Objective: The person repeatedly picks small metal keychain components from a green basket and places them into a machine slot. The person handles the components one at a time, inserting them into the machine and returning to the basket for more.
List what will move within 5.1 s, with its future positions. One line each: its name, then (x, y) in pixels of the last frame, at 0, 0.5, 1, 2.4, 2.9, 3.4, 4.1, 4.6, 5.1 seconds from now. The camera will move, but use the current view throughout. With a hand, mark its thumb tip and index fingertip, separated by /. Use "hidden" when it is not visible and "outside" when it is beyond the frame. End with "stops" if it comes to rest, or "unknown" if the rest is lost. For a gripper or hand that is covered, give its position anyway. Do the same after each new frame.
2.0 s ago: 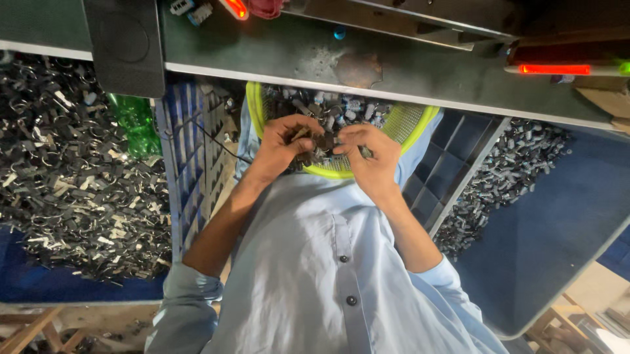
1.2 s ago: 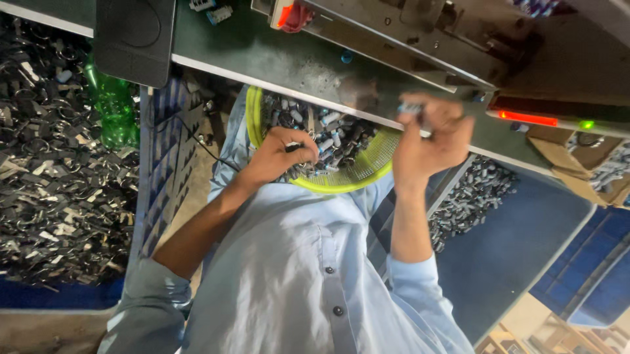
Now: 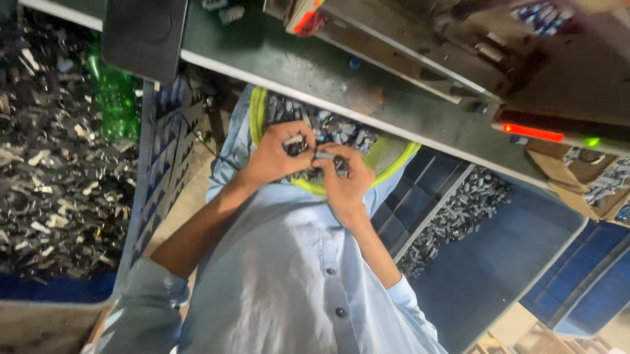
bunch of black keychain clips: (294, 147) (297, 150) (303, 161) (308, 175) (307, 177) (315, 183) (300, 161) (285, 155) (289, 149)
grey keychain component with blue cap: (323, 155) (369, 153) (423, 117) hidden hidden hidden hidden hidden hidden
grey keychain component with blue cap: hidden hidden hidden (343, 171) (345, 172) (344, 176) (371, 155) hidden hidden
left hand: (317, 156)/(315, 145) (325, 159)/(315, 154) (319, 176)/(314, 166) (318, 176)/(330, 164) (319, 185)/(331, 168) (330, 189)/(336, 170) (309, 173)/(319, 164) (301, 147)/(308, 119) (320, 120)/(321, 86)
right hand: (320, 154)/(330, 144) (361, 149)/(380, 147) (417, 113)/(447, 117) (351, 174)/(352, 166) (343, 170)/(357, 164) (334, 174)/(352, 171) (374, 150)/(381, 141) (360, 27)/outside (349, 7)/outside

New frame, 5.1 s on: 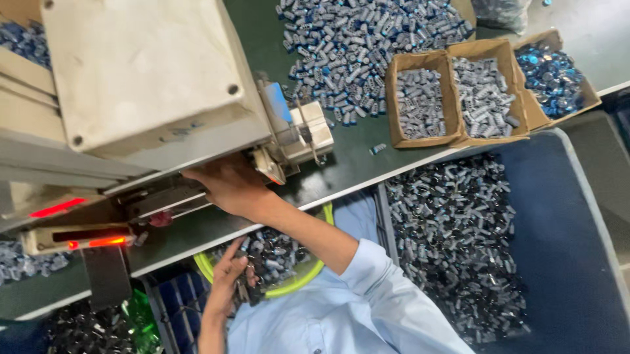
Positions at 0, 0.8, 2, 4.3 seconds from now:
bunch of black keychain clips: (248, 280) (256, 284) (263, 277) (260, 277)
grey keychain component with blue cap: hidden (259, 256) (299, 223) hidden
left hand: (251, 248)/(248, 224) (256, 267)/(253, 257) (265, 269)/(268, 259) (263, 266)/(260, 263)
right hand: (205, 188)/(171, 162) (264, 260)/(253, 248) (293, 230)/(304, 218) (266, 173)/(266, 175)

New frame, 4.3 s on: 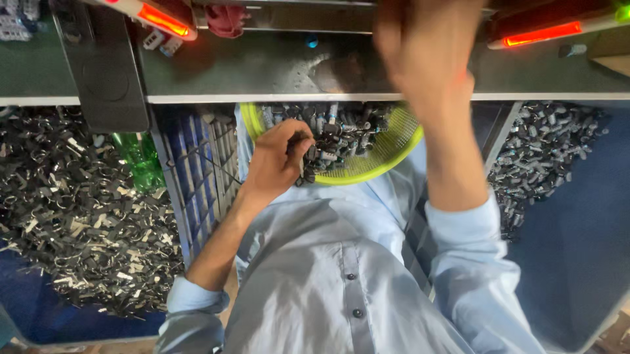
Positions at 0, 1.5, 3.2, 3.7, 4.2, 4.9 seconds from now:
bunch of black keychain clips: (301, 152) (297, 156) (314, 143) (327, 152) (314, 158) (315, 155)
grey keychain component with blue cap: hidden hidden hidden (348, 136) (378, 134) hidden
left hand: (307, 141)/(305, 136) (311, 152)/(311, 144) (325, 137)/(325, 131) (324, 143)/(329, 134) (313, 146)/(314, 139) (342, 128)/(325, 118)
right hand: (398, 5)/(399, 8) (338, 153)/(342, 143) (398, 43)/(397, 28) (355, 143)/(358, 134) (377, 134)/(391, 132) unknown

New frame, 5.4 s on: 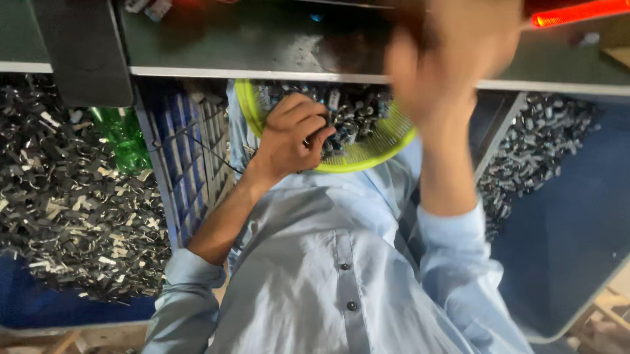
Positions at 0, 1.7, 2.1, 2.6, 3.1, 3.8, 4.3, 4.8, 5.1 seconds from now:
bunch of black keychain clips: (313, 138) (303, 125) (303, 129) (324, 141) (315, 138) (310, 143) (300, 152) (301, 140) (301, 144)
grey keychain component with blue cap: hidden hidden hidden (351, 134) (389, 128) hidden hidden hidden hidden
left hand: (331, 130)/(323, 128) (313, 116)/(319, 110) (311, 123)/(317, 118) (334, 137)/(334, 128) (321, 134)/(323, 125) (316, 125)/(317, 119) (310, 124)/(309, 121) (310, 118)/(309, 115) (309, 132)/(312, 127)
right hand: (398, 58)/(397, 54) outside (355, 144)/(358, 123) (357, 135)/(360, 130) (386, 127)/(400, 122) (383, 120)/(346, 100) (462, 110)/(462, 110) outside (353, 127)/(357, 101)

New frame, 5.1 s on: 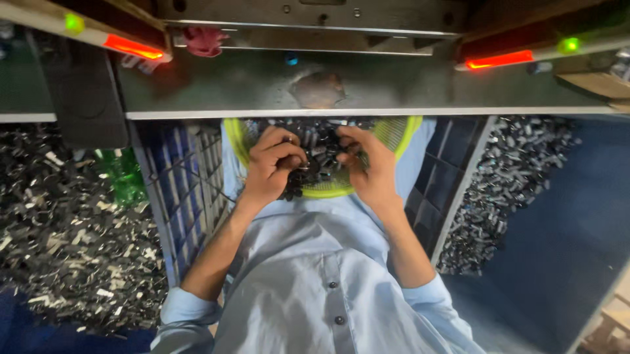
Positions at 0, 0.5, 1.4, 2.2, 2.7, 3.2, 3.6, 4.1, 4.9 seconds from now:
bunch of black keychain clips: (291, 172) (295, 162) (290, 160) (291, 171) (296, 163) (289, 157) (289, 160) (283, 158) (282, 167)
grey keychain component with blue cap: hidden (321, 152) outside hidden hidden hidden hidden hidden hidden
grey keychain component with blue cap: hidden hidden hidden hidden (320, 152) outside outside hidden hidden
left hand: (299, 161)/(301, 156) (312, 161)/(305, 150) (300, 141)/(299, 138) (294, 147)/(292, 143) (312, 161)/(309, 149) (301, 138)/(302, 136) (300, 135)/(300, 133) (296, 136)/(296, 136) (291, 144)/(288, 141)
right hand: (339, 155)/(340, 132) (326, 152)/(320, 141) outside (328, 162)/(322, 146) (332, 155)/(325, 143) outside outside outside (304, 162)/(306, 149)

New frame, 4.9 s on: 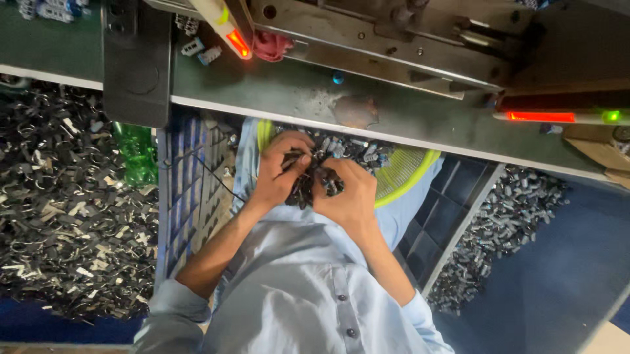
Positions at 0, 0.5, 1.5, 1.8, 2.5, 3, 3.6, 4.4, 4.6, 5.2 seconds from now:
bunch of black keychain clips: (298, 177) (308, 171) (315, 173) (308, 174) (326, 171) (307, 169) (308, 169) (312, 174) (307, 167) (302, 158)
grey keychain component with blue cap: hidden (335, 161) (411, 3) (409, 12) (409, 12) hidden hidden hidden hidden hidden
grey keychain component with blue cap: hidden hidden hidden hidden (343, 163) (431, 54) (415, 12) (415, 12) hidden hidden
grey keychain component with blue cap: hidden hidden hidden hidden hidden hidden hidden (352, 155) (383, 154) hidden
left hand: (311, 156)/(309, 153) (322, 166)/(322, 154) (324, 161)/(321, 152) (317, 165)/(314, 157) (329, 171)/(330, 154) (326, 155)/(316, 143) (319, 159)/(314, 145) (328, 169)/(318, 157) (323, 156)/(313, 146) (315, 151)/(310, 140)
right hand: (320, 176)/(325, 163) (340, 164)/(337, 155) (438, 39)/(421, 18) (345, 165)/(339, 153) (344, 166)/(344, 156) (432, 64)/(451, 58) (372, 147)/(368, 145) (363, 157)/(367, 152) (390, 153)/(401, 152) (404, 24)/(396, 16)

